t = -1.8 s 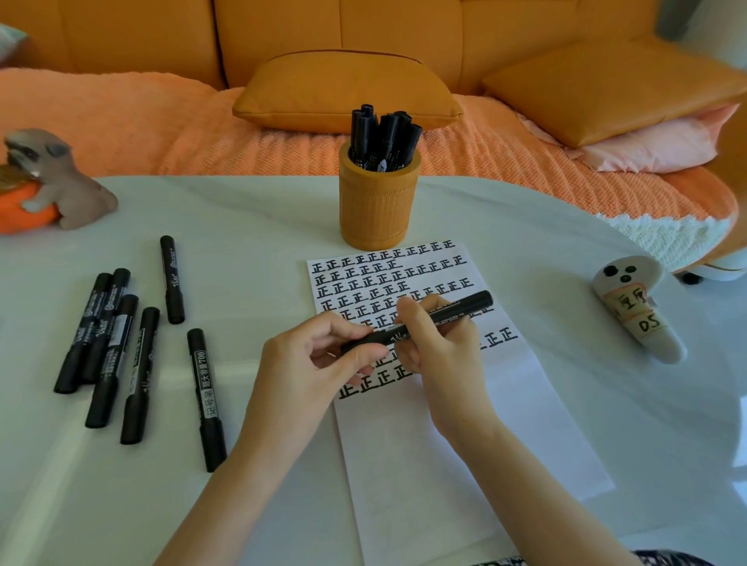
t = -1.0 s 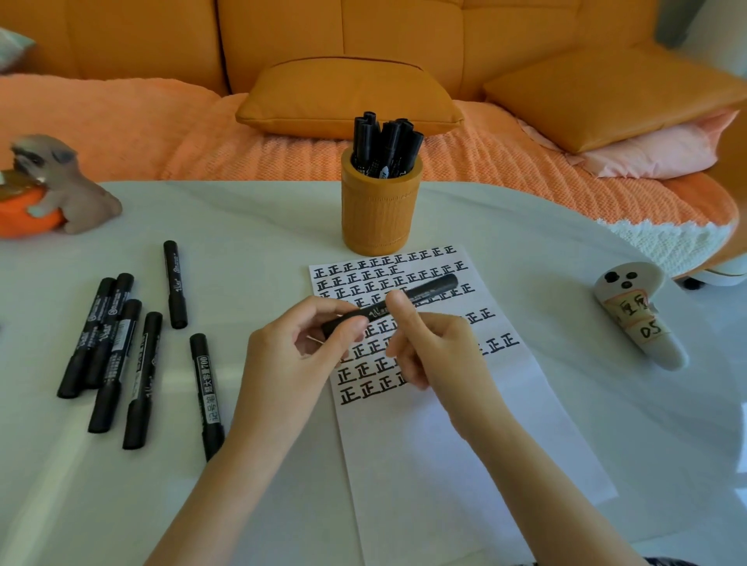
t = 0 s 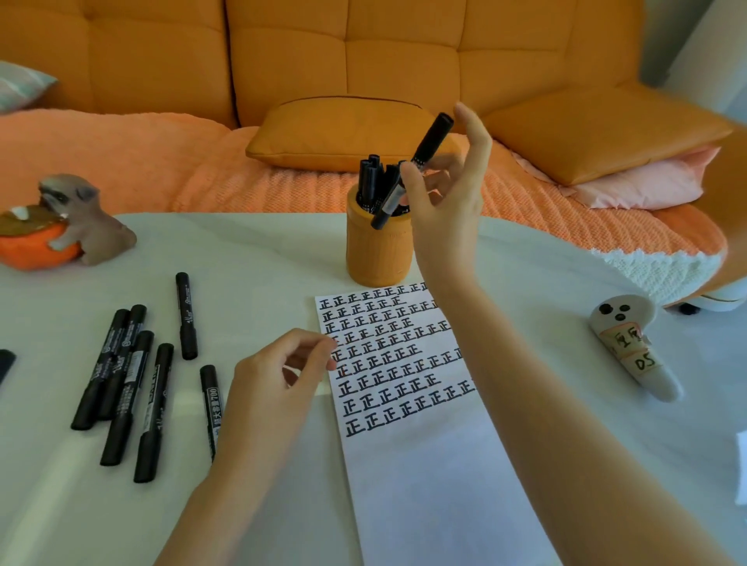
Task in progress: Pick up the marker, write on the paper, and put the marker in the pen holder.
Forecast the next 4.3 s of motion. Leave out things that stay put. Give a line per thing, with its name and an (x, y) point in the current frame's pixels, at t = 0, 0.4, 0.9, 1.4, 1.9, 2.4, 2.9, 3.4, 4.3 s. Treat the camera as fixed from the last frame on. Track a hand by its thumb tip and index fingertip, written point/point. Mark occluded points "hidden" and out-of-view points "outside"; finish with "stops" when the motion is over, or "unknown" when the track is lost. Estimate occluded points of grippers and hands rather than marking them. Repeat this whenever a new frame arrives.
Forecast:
black marker: (412, 170) (388, 177) hidden hidden hidden hidden hidden hidden hidden
black marker: (212, 411) (227, 392) (239, 376) (298, 359) (316, 368) (324, 364) (342, 366) (401, 395) (408, 424)
left hand: (329, 340)/(341, 348) (273, 347)/(282, 338) (238, 386)/(269, 356) (311, 364)/(292, 337) (337, 370)/(329, 357) (340, 369)/(335, 391) (357, 380)/(365, 363) (337, 399)/(330, 360) (346, 400)/(340, 376)
right hand: (411, 163)/(455, 114) (388, 177)/(396, 139) (393, 230)/(386, 194) (327, 345)/(320, 348) (360, 317)/(348, 329) (372, 316)/(356, 329) (324, 353)/(339, 355) (378, 370)/(386, 389) (378, 395)/(401, 425)

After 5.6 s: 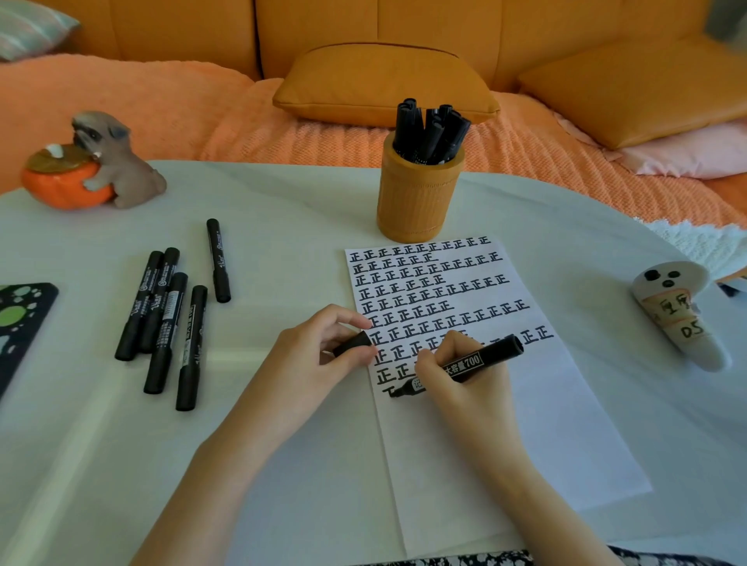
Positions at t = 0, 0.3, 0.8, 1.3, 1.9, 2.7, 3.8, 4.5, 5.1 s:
black marker: (458, 368) (458, 368) (461, 365) (453, 367) (458, 369) (462, 368) (486, 333) (450, 329) (450, 319)
left hand: (379, 349)/(375, 329) (379, 349)/(375, 328) (379, 348)/(375, 328) (378, 349)/(375, 329) (378, 349)/(375, 329) (381, 349)/(375, 329) (388, 351)/(382, 327) (415, 362)/(404, 342) (415, 346)/(408, 328)
right hand: (420, 353)/(446, 377) (423, 355)/(448, 378) (425, 350)/(448, 376) (415, 349)/(442, 378) (418, 353)/(447, 381) (425, 356)/(448, 378) (459, 296)/(472, 333) (426, 301)/(452, 339) (418, 289)/(441, 332)

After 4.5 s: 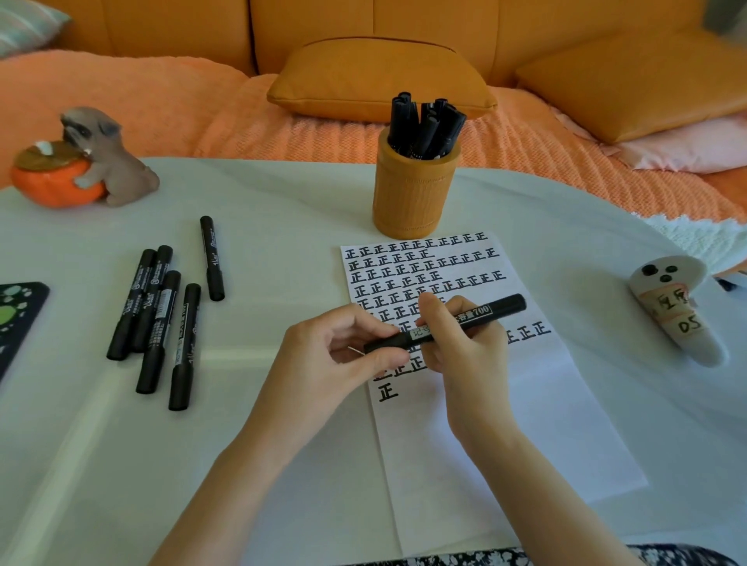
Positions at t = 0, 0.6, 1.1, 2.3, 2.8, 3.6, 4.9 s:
black marker: (446, 326) (445, 315) (387, 303) (427, 108) hidden hidden hidden
black marker: (186, 347) (186, 347) (186, 347) (186, 347) (186, 347) hidden (282, 334)
bunch of black markers: (149, 313) (149, 313) (149, 313) (149, 313) (149, 313) (182, 269) (267, 276)
left hand: (410, 359)/(399, 339) (410, 343)/(403, 325) (363, 295)/(365, 295) (316, 284)/(324, 275) (278, 285)/(290, 267) (237, 284)/(215, 256) (304, 296)/(282, 263)
right hand: (422, 298)/(447, 336) (413, 286)/(437, 328) (393, 305)/(401, 287) (435, 102)/(450, 61) (429, 156)/(428, 115) (411, 281)/(397, 259) (313, 221)/(334, 209)

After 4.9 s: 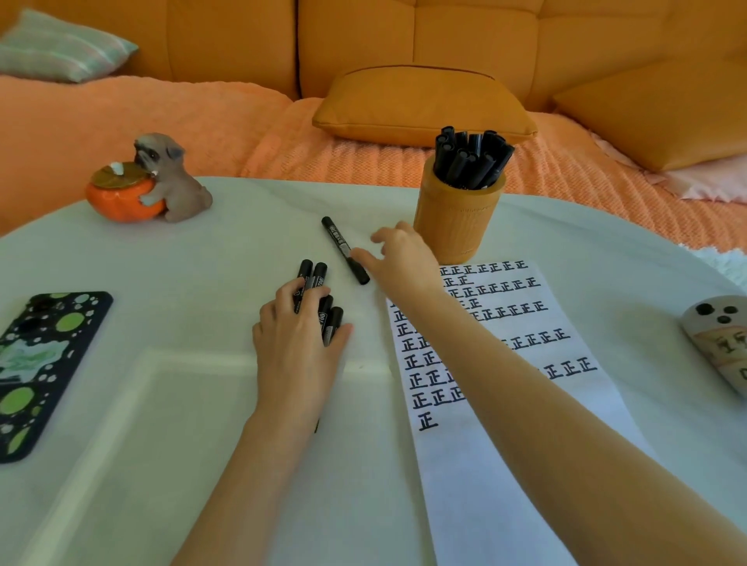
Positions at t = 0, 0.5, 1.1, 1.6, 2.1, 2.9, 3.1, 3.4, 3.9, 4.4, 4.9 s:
black marker: (345, 250) (361, 260) (463, 325) (465, 348) (464, 352) (521, 346) (528, 365) (520, 386) (513, 391) stops
black marker: (327, 356) (332, 370) (364, 333) stops
bunch of black markers: (313, 298) (314, 298) (322, 322) stops
left hand: (345, 318)/(325, 285) (355, 318)/(328, 281) (443, 377)/(443, 320) (436, 368)/(447, 351) (445, 360)/(475, 349) (437, 363)/(445, 356) (399, 349)/(423, 332) (427, 386)/(425, 361) (431, 393)/(430, 370) stops
right hand: (355, 244)/(375, 233) (363, 274)/(371, 282) (418, 338)/(421, 339) (430, 335)/(435, 363) (432, 338)/(453, 383) (486, 323)/(491, 343) (494, 345)/(487, 362) (466, 358)/(493, 398) (467, 365)/(489, 401) (477, 364)/(498, 400) (470, 370)/(495, 404)

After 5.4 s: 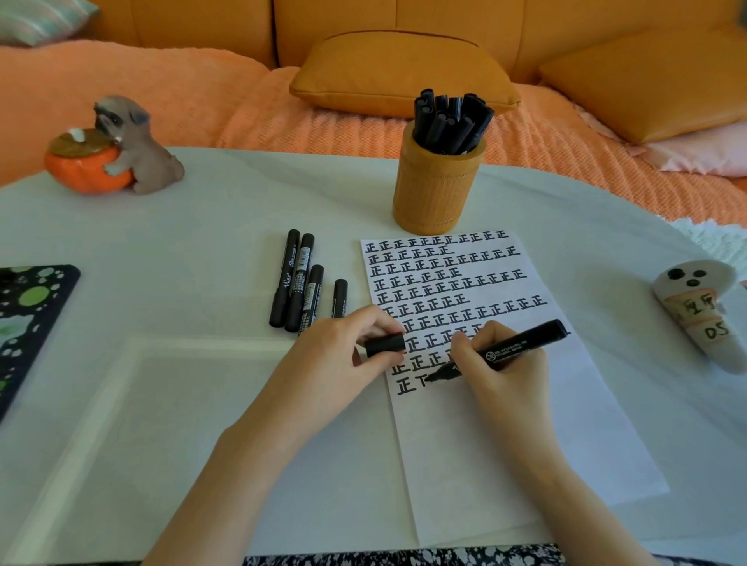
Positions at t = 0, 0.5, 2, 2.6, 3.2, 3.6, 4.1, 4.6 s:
black marker: (497, 351) (493, 351) (495, 354) (515, 334) (476, 323) (472, 318) (467, 316) (430, 283)
left hand: (408, 358)/(406, 336) (409, 357)/(408, 339) (409, 359)/(407, 338) (411, 352)/(416, 329) (432, 357)/(423, 332) (436, 354)/(427, 338) (432, 353)/(424, 339) (403, 305)/(401, 301)
right hand: (453, 334)/(475, 368) (451, 334)/(476, 369) (454, 343)/(479, 370) (467, 308)/(490, 345) (449, 292)/(460, 328) (445, 294)/(457, 328) (435, 294)/(446, 327) (447, 276)/(457, 312)

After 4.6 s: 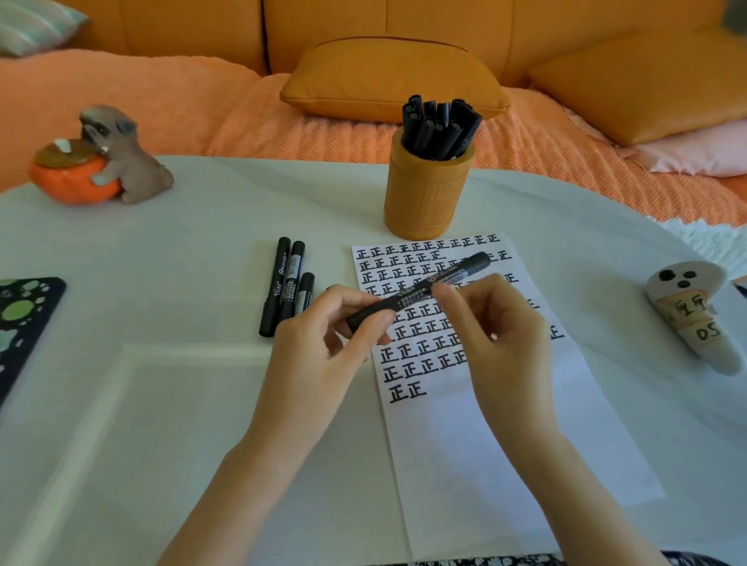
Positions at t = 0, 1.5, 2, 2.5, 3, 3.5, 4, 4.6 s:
black marker: (419, 291) (444, 107) (426, 115) hidden hidden hidden hidden hidden
black marker: (330, 307) (330, 307) (330, 307) (330, 307) (330, 307) (330, 346) (387, 287) (408, 299)
left hand: (392, 313)/(390, 310) (345, 321)/(345, 300) (345, 322)/(349, 301) (336, 318)/(344, 297) (301, 312)/(323, 289) (302, 306)/(324, 289) (381, 316)/(388, 314) (397, 320)/(406, 331)
right hand: (436, 284)/(447, 319) (456, 107)/(467, 53) (431, 110)/(424, 72) (442, 144)/(438, 110) (322, 310)/(356, 328) (325, 312)/(358, 324) (380, 267)/(392, 289) (405, 271)/(414, 308)

